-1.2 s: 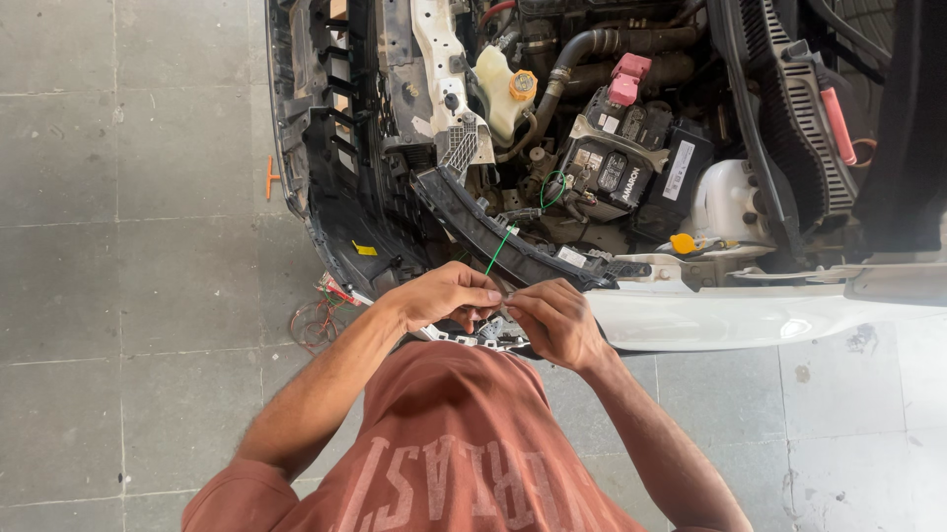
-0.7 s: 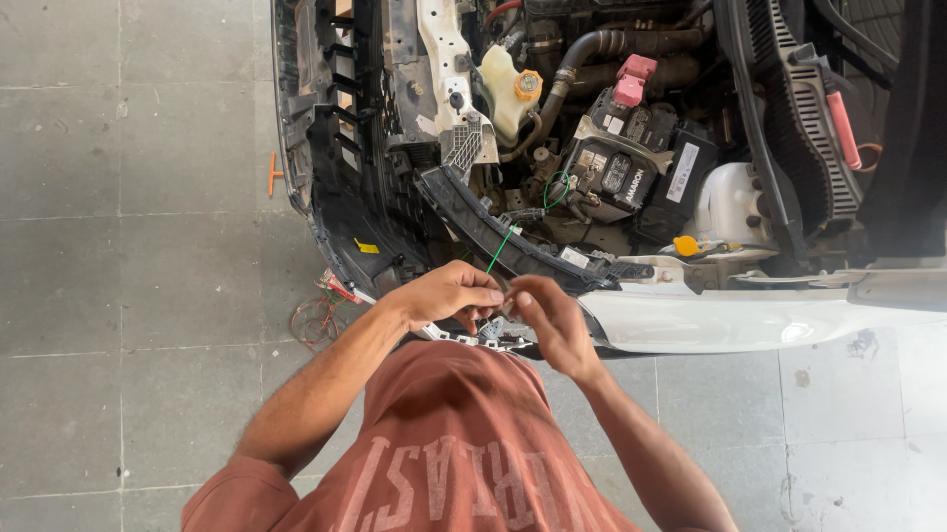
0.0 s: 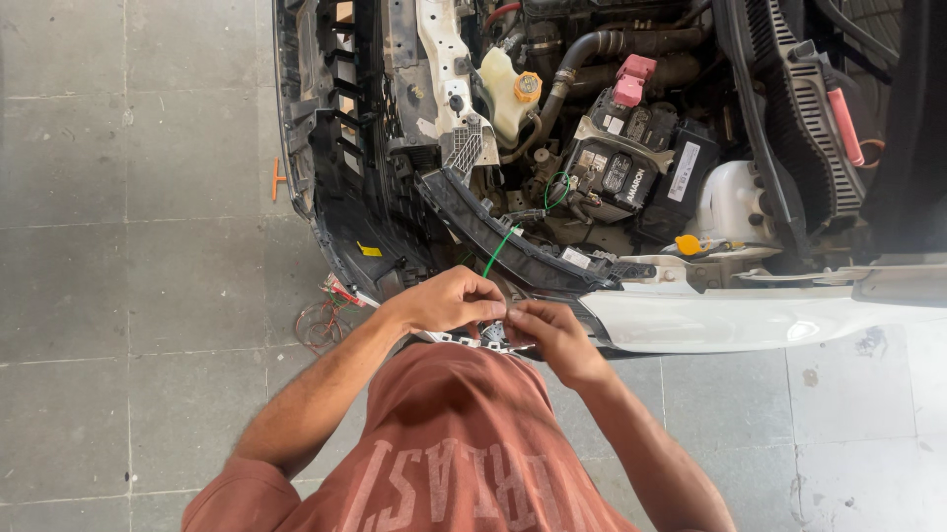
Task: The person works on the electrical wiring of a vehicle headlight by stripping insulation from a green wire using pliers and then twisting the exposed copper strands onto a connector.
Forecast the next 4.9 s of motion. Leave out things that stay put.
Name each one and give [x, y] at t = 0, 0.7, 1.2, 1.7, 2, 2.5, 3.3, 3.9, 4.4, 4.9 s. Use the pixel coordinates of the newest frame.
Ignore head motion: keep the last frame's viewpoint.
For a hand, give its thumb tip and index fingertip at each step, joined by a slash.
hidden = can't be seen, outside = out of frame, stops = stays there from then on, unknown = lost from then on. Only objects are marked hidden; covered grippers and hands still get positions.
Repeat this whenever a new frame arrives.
right hand: [513, 311]/[502, 323] [514, 317]/[512, 326] [516, 317]/[518, 307] [520, 317]/[522, 300] [516, 316]/[514, 324] [520, 316]/[520, 305] [517, 315]/[519, 309] [513, 316]/[520, 304] [527, 298]/[511, 315] [515, 310]/[518, 302]

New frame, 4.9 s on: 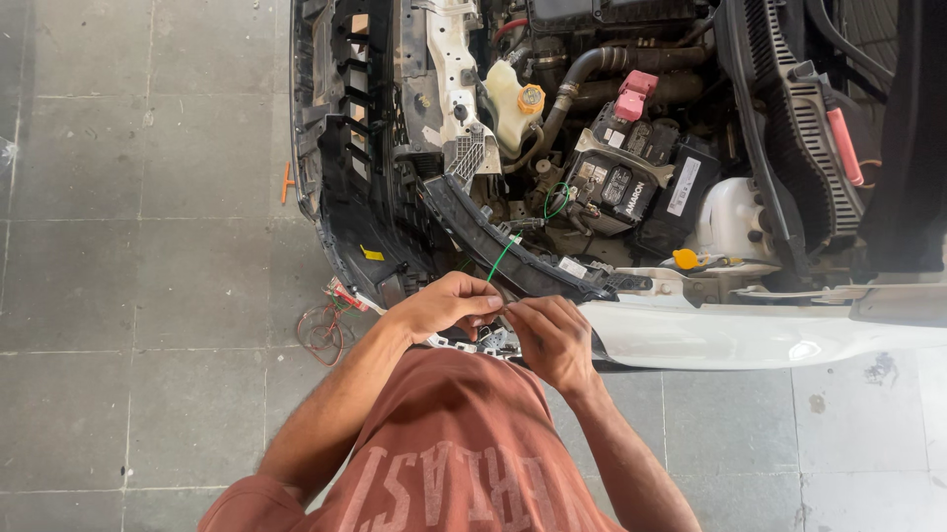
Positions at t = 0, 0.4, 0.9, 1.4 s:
left hand: [499, 300]/[503, 315] [497, 304]/[501, 291] [516, 304]/[515, 303] [522, 301]/[519, 299]
right hand: [511, 315]/[514, 308] [521, 305]/[519, 299] [529, 310]/[531, 299] [537, 308]/[537, 305]

